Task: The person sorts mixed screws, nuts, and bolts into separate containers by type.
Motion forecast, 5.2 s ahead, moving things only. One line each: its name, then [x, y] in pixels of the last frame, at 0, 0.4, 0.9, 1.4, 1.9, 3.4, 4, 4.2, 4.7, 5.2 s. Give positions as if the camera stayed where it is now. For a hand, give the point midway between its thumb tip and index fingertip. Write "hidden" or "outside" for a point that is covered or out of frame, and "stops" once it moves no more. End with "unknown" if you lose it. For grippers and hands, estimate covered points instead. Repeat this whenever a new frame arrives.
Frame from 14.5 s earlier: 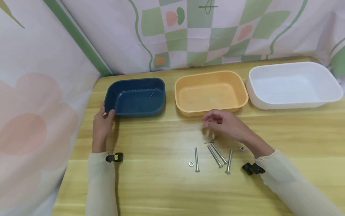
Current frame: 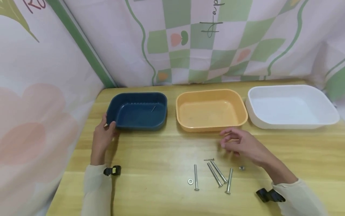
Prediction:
small thin screw: [209, 160] [209, 160] [209, 160] [209, 160] [209, 160] [208, 156] [208, 156] [207, 155] [200, 148] [192, 145]
right hand: [227, 140] [229, 143] [227, 148] [225, 152] [221, 155] [219, 158] [218, 155] [217, 155] [212, 150] [204, 146]

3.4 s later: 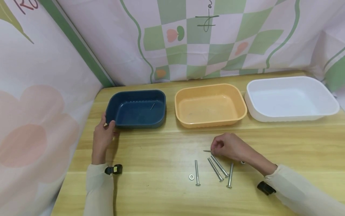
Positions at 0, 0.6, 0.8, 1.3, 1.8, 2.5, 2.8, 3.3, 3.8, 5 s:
small thin screw: [209, 151] [209, 151] [208, 150] [201, 144] [192, 141] [181, 134] [175, 128] [166, 122] [159, 117] [151, 116]
right hand: [219, 152] [218, 150] [217, 150] [213, 145] [204, 141] [192, 135] [187, 130] [177, 123] [169, 118] [162, 116]

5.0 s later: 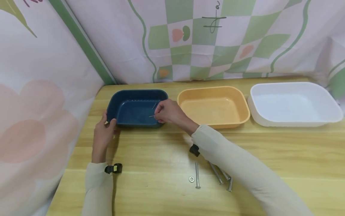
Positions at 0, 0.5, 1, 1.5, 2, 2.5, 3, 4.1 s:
left hand: [117, 114] [117, 114] [117, 114] [116, 114] [115, 114] [118, 119] [127, 119] [156, 112]
right hand: [164, 117] [162, 117] [160, 116] [162, 116] [171, 114] [178, 115] [185, 116] [206, 120]

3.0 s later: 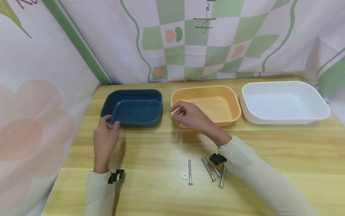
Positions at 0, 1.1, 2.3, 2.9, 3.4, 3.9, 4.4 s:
left hand: [121, 118] [149, 111] [176, 113] [181, 112] stops
right hand: [178, 115] [198, 118] [221, 125] [233, 131] [241, 143] [239, 156] [232, 166]

